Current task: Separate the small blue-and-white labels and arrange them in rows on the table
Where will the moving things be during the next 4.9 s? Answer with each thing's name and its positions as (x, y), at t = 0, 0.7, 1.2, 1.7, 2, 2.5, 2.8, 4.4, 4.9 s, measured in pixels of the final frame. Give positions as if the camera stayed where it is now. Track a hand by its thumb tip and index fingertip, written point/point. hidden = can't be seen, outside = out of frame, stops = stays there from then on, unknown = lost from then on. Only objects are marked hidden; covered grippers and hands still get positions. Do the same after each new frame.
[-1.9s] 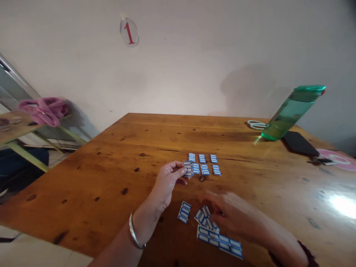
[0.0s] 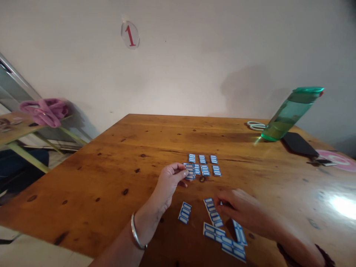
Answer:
small stack of blue-and-white labels: (189, 171) (190, 172) (197, 179) (196, 178) (196, 179) (198, 179) (195, 176) (192, 172) (192, 172)
blue-and-white label sheet: (234, 249) (231, 247) (219, 207) (200, 177) (200, 179) (200, 178) (203, 180) hidden hidden
left hand: (191, 171)/(188, 172) (191, 171)/(188, 172) (198, 177)/(195, 177) (199, 176)/(199, 177) (199, 176)/(200, 177) (200, 178)/(200, 178) (196, 175)/(196, 175) (194, 171)/(190, 171) (194, 171)/(191, 172)
right hand: (219, 204)/(221, 215) (238, 245)/(235, 246) (217, 212)/(223, 222) (200, 178)/(208, 184) (201, 179)/(207, 185) (202, 179)/(208, 185) (204, 182)/(209, 186) (235, 197)/(237, 202) (237, 210)/(237, 214)

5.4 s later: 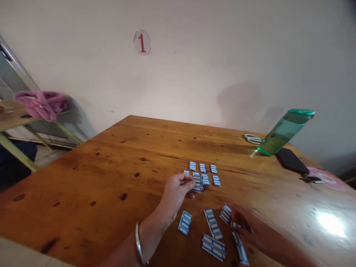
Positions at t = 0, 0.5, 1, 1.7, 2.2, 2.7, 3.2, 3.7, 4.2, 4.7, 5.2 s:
small stack of blue-and-white labels: (197, 182) (201, 190) (197, 185) (200, 189) (200, 190) (202, 191) (204, 192) (203, 192) (204, 191) stops
short blue-and-white label piece: (235, 225) (208, 187) (207, 182) (209, 184) hidden hidden hidden hidden hidden hidden hidden
left hand: (200, 182)/(197, 183) (203, 187)/(198, 187) (198, 185)/(194, 185) (202, 187)/(196, 186) (202, 188)/(197, 188) (204, 190)/(198, 187) (204, 190)/(199, 188) (205, 190)/(199, 188) (206, 190)/(201, 189) (205, 193)/(201, 190) (205, 195)/(202, 190)
right hand: (235, 225)/(236, 229) (205, 192)/(209, 190) (204, 183)/(204, 192) (206, 186)/(206, 194) (203, 188)/(202, 193) (204, 188)/(206, 195) (206, 189)/(208, 195) (205, 189)/(206, 195) (204, 192)/(205, 195) stops

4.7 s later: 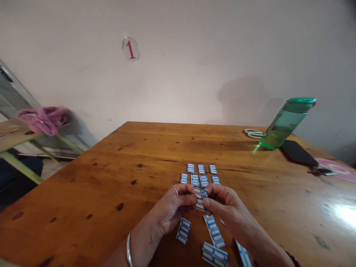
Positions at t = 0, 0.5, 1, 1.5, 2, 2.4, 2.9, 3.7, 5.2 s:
small stack of blue-and-white labels: (200, 199) (200, 200) (200, 200) (199, 202) (197, 192) (198, 191) (200, 192) (232, 174) (201, 198)
short blue-and-white label piece: (184, 231) (184, 231) (184, 231) (184, 231) (184, 231) (184, 231) (184, 231) (188, 235) (203, 206)
left hand: (200, 198)/(197, 195) (200, 200)/(198, 195) (200, 201)/(198, 195) (199, 202)/(197, 197) (197, 189)/(195, 191) (200, 192)/(198, 193) (197, 194)/(199, 197) (185, 223)/(193, 226) (202, 206)/(207, 201)
right hand: (200, 200)/(204, 201) (200, 199)/(202, 203) (201, 197)/(203, 203) (200, 204)/(204, 206) (200, 190)/(199, 196) (199, 193)/(196, 196) (199, 190)/(203, 193) (232, 173)/(238, 174) (203, 195)/(202, 194)

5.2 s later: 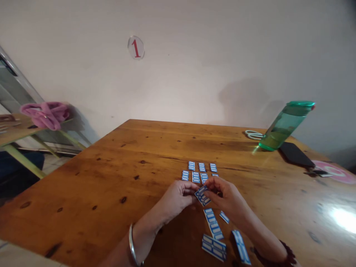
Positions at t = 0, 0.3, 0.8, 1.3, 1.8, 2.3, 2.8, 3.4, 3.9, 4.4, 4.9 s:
small stack of blue-and-white labels: (202, 194) (202, 193) (203, 191) (202, 191) (200, 192) (196, 184) (196, 191) (195, 196) stops
left hand: (203, 201)/(207, 196) (203, 195)/(203, 193) (202, 191)/(202, 190) (206, 192)/(205, 192) (208, 192)/(202, 192) (200, 186)/(196, 186) (193, 194)/(197, 195) (186, 199)/(191, 197) (194, 185)/(194, 190) (194, 185)/(195, 188) (186, 214)/(192, 185)
right hand: (204, 191)/(203, 190) (203, 190)/(206, 189) (204, 188)/(208, 188) (203, 186)/(207, 187) (201, 188)/(201, 191) (200, 189)/(200, 189) (202, 192)/(200, 195) (202, 196)/(199, 200) stops

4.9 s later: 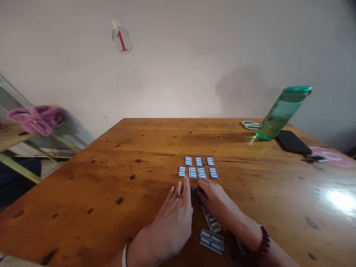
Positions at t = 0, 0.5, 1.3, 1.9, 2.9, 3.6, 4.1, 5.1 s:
small stack of blue-and-white labels: (194, 191) (193, 191) (196, 193) (197, 192) (196, 183) (195, 184) (199, 182) (189, 186)
left hand: (183, 210)/(189, 180) (184, 199)/(191, 180) (189, 191)/(191, 197) (192, 192)/(193, 196) (196, 185)/(194, 189) (194, 184)/(193, 187) (176, 171)/(180, 170) (182, 179)/(188, 181)
right hand: (197, 190)/(196, 195) (197, 190)/(195, 194) (215, 203)/(197, 181) (206, 192)/(198, 191) (197, 183)/(199, 186) (197, 184)/(201, 190) (201, 179)/(205, 184) (192, 180)/(194, 179)

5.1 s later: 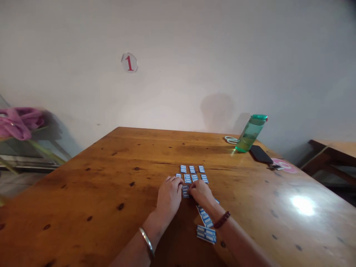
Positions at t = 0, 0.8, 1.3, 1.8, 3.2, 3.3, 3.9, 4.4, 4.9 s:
two-column blue-and-white label sheet: (206, 234) (206, 234) (206, 234) (206, 234) (208, 247) (208, 246) (208, 251) (204, 249) (199, 240)
left hand: (180, 184)/(185, 186) (183, 189)/(186, 193) (185, 189)/(186, 192) (192, 189)/(195, 194) (202, 254)/(203, 243) (201, 250)/(204, 243) (203, 250)/(204, 251) (198, 248)/(199, 249) (198, 212)/(198, 215)
right hand: (187, 186)/(188, 186) (190, 187)/(193, 193) (223, 214)/(226, 222) (219, 214)/(220, 222) (220, 176)/(216, 178) (220, 176)/(216, 178) (216, 179)/(212, 181) (208, 217)/(201, 211) (207, 212)/(207, 215)

